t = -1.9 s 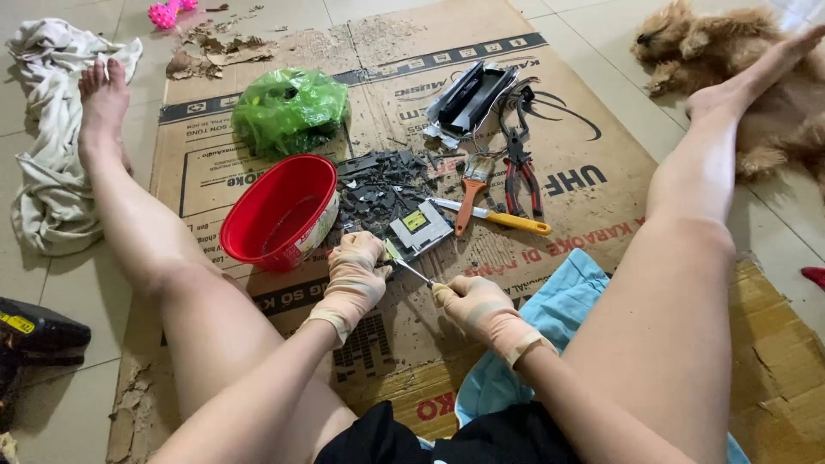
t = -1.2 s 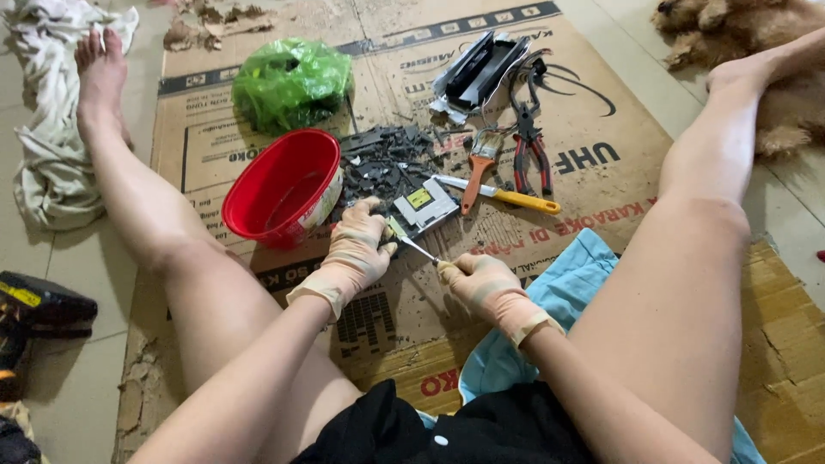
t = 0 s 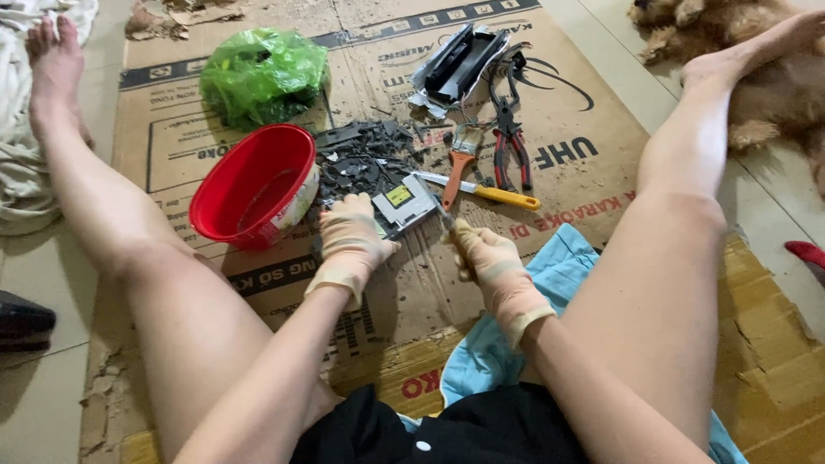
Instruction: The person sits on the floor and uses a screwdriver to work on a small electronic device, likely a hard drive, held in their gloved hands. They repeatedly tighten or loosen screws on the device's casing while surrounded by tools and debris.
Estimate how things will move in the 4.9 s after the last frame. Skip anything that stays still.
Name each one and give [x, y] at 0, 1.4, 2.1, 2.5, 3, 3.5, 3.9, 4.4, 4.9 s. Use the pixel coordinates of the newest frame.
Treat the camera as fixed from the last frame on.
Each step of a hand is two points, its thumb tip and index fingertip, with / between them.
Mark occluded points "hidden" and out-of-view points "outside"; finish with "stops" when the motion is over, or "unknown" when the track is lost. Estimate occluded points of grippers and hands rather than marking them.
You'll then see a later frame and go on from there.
partly dismantled phone-like device: [388, 215] [400, 259] [401, 255] [388, 265] [400, 256] [396, 256] [400, 251] stops
screwdriver: [450, 224] [433, 279] [395, 278] [385, 247] [396, 281] [393, 273] [401, 266] stops
left hand: [393, 248]/[363, 205] [382, 278]/[340, 216] [384, 281]/[341, 217] [383, 288]/[340, 224] [385, 283]/[339, 219] [383, 281]/[339, 219] [385, 261]/[355, 209] [380, 254]/[374, 228] [379, 253]/[372, 225]
right hand: [451, 221]/[451, 239] [434, 286]/[434, 289] [406, 297]/[430, 293] [413, 280]/[427, 282] [402, 316]/[410, 303] [398, 287]/[413, 287] [406, 274]/[412, 298] [405, 278]/[412, 300] [403, 280]/[410, 302]

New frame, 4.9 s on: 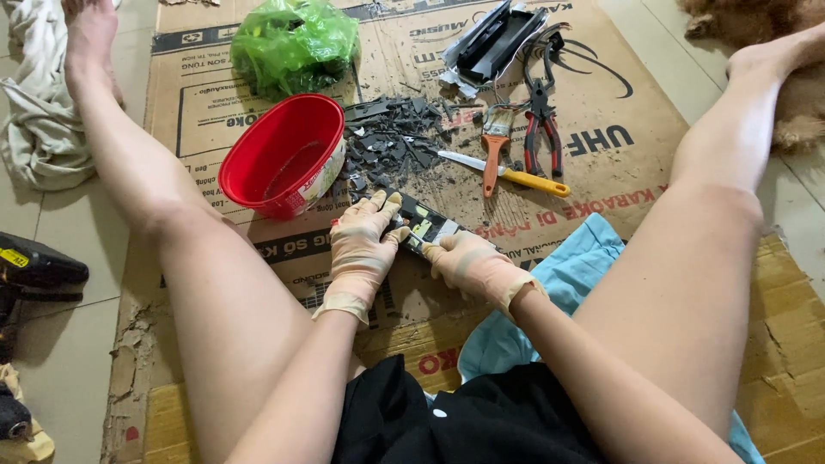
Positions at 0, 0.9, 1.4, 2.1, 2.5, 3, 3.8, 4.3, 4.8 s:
left hand: [405, 232]/[399, 204] [404, 229]/[398, 197] [404, 226]/[398, 196] [406, 226]/[397, 199] [406, 222]/[397, 196] [389, 209]/[383, 203] [393, 162]/[390, 166] [374, 201]/[365, 181] [372, 215]/[364, 199]

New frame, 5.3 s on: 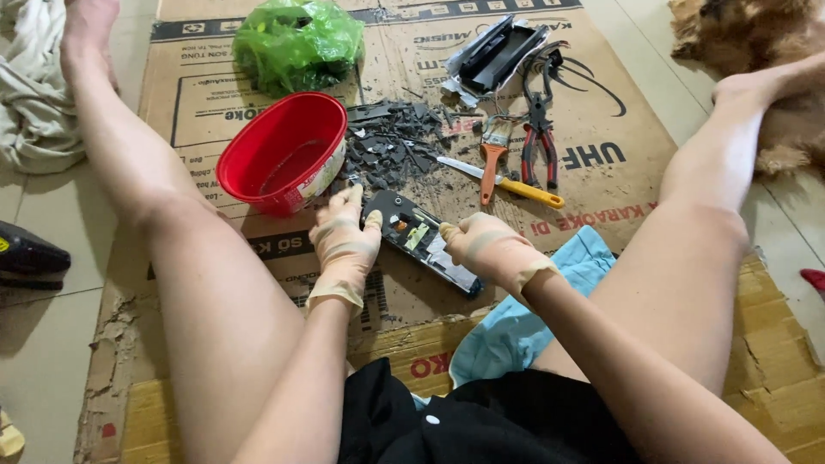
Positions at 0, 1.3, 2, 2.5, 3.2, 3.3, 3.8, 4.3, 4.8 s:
partly dismantled phone-like device: [423, 241] [422, 232] [427, 232] [422, 230] [418, 229] [417, 227] [425, 224] stops
screwdriver: [442, 226] [426, 242] [412, 247] [416, 242] [418, 228] [417, 230] [418, 236] [419, 236] [440, 245]
left hand: [376, 214]/[362, 189] [396, 230]/[369, 187] [400, 241]/[371, 189] [399, 238]/[370, 188] [392, 221]/[386, 180] [392, 219]/[399, 192] [395, 207]/[397, 201] [386, 176]/[382, 173] [384, 149]/[378, 134]
right hand: [452, 236]/[453, 257] [433, 248]/[432, 276] [412, 249]/[429, 267] [427, 250]/[440, 250] [419, 232]/[439, 241] [417, 233]/[437, 243] [423, 239]/[438, 245] [424, 239]/[437, 245] [438, 255]/[445, 262]

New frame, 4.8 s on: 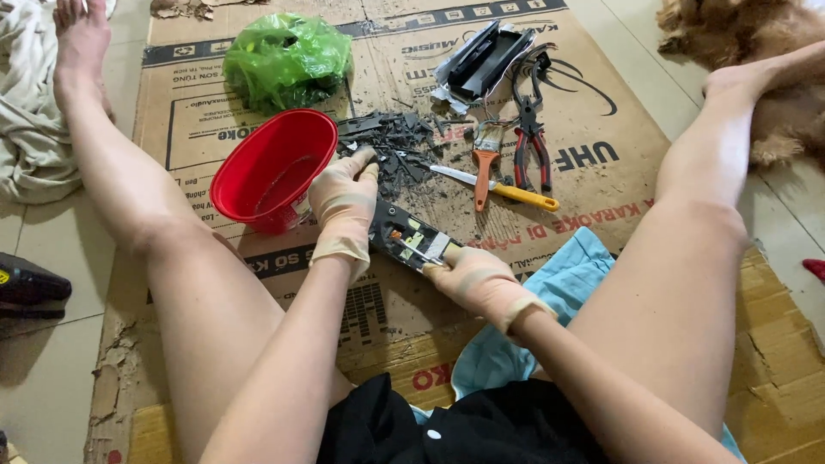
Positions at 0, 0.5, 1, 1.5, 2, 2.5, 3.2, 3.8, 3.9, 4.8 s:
screwdriver: [433, 262] [448, 256] [432, 262] [441, 254] [435, 250] [432, 246] [428, 253] [427, 240] [428, 241] [437, 243]
left hand: [374, 169]/[367, 155] [398, 245]/[359, 207] [392, 240]/[362, 207] [392, 241]/[364, 211] [390, 242]/[363, 211] [389, 242]/[360, 214] [392, 239]/[362, 209] [397, 228]/[390, 195] [397, 227]/[394, 207] [377, 182]/[375, 187]
right hand: [432, 272]/[440, 278] [444, 264]/[449, 270] [435, 271]/[437, 279] [447, 265]/[440, 274] [429, 253]/[441, 264] [427, 251]/[443, 260] [424, 257]/[434, 259] [425, 246]/[442, 247] [427, 247]/[443, 247] [430, 252]/[445, 254]

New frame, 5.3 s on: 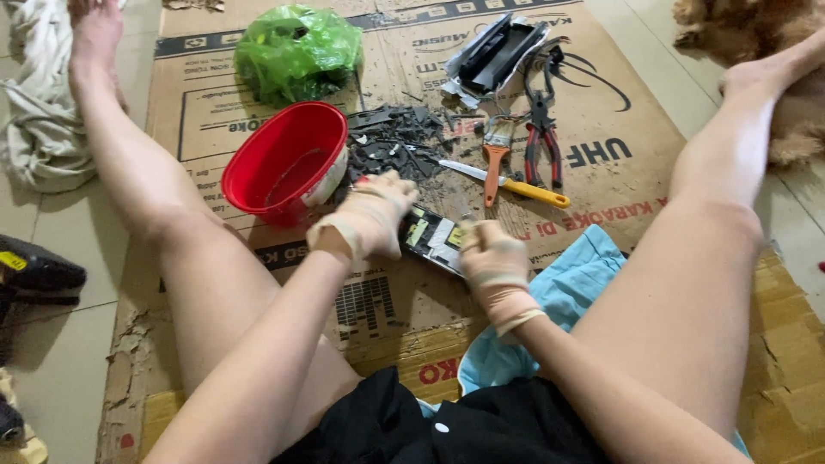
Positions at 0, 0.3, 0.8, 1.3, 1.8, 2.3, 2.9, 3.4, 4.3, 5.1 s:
partly dismantled phone-like device: [425, 236] [434, 243] [466, 238] [442, 249] [446, 249] [450, 249] [448, 253] stops
screwdriver: [469, 229] [528, 201] [532, 194] [479, 288] [456, 296] [481, 293] [476, 294] [465, 286] [466, 293] [455, 294]
left hand: [393, 247]/[416, 196] [420, 273]/[447, 209] [469, 271]/[445, 230] [391, 278]/[355, 224] [417, 297]/[386, 240] [417, 293]/[393, 241] [417, 301]/[394, 246] stops
right hand: [465, 233]/[467, 238] [525, 204]/[519, 218] [531, 196]/[520, 212] [475, 307]/[478, 286] [462, 303]/[463, 294] [489, 303]/[486, 291] [480, 306]/[482, 295] [473, 300]/[470, 292] [463, 304]/[465, 291] [450, 303]/[458, 296]

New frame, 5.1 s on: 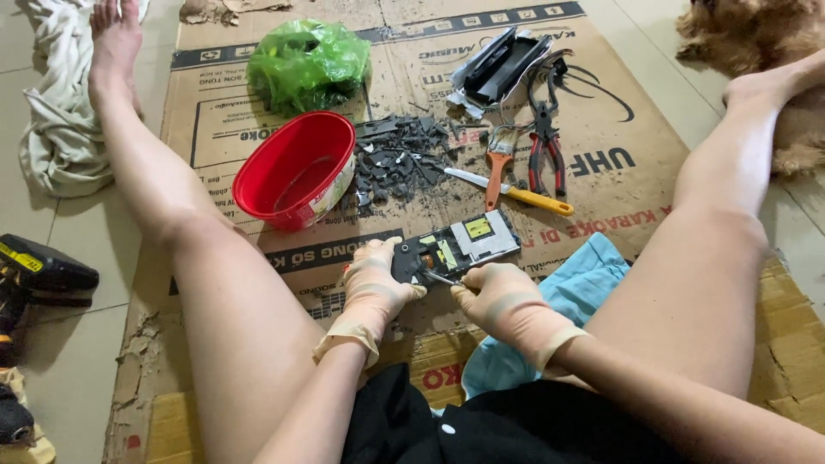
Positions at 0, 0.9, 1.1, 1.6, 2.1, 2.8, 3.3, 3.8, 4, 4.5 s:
screwdriver: [459, 285] [468, 280] [470, 271] [471, 293] [466, 286] [446, 309] [443, 312] [442, 307] [438, 305] [438, 299]
left hand: [422, 296]/[398, 241] [417, 235]/[419, 231] [412, 225]/[388, 149] [423, 285]/[399, 229] [423, 285]/[400, 233] [412, 288]/[405, 237] [413, 290]/[405, 240] stops
right hand: [454, 293]/[461, 288] [467, 288]/[471, 284] [466, 280]/[471, 273] [467, 307]/[468, 284] [471, 290]/[467, 279] [450, 320]/[451, 306] [448, 327]/[445, 307] [445, 316]/[445, 307] [441, 317]/[441, 308] [440, 314]/[440, 293]

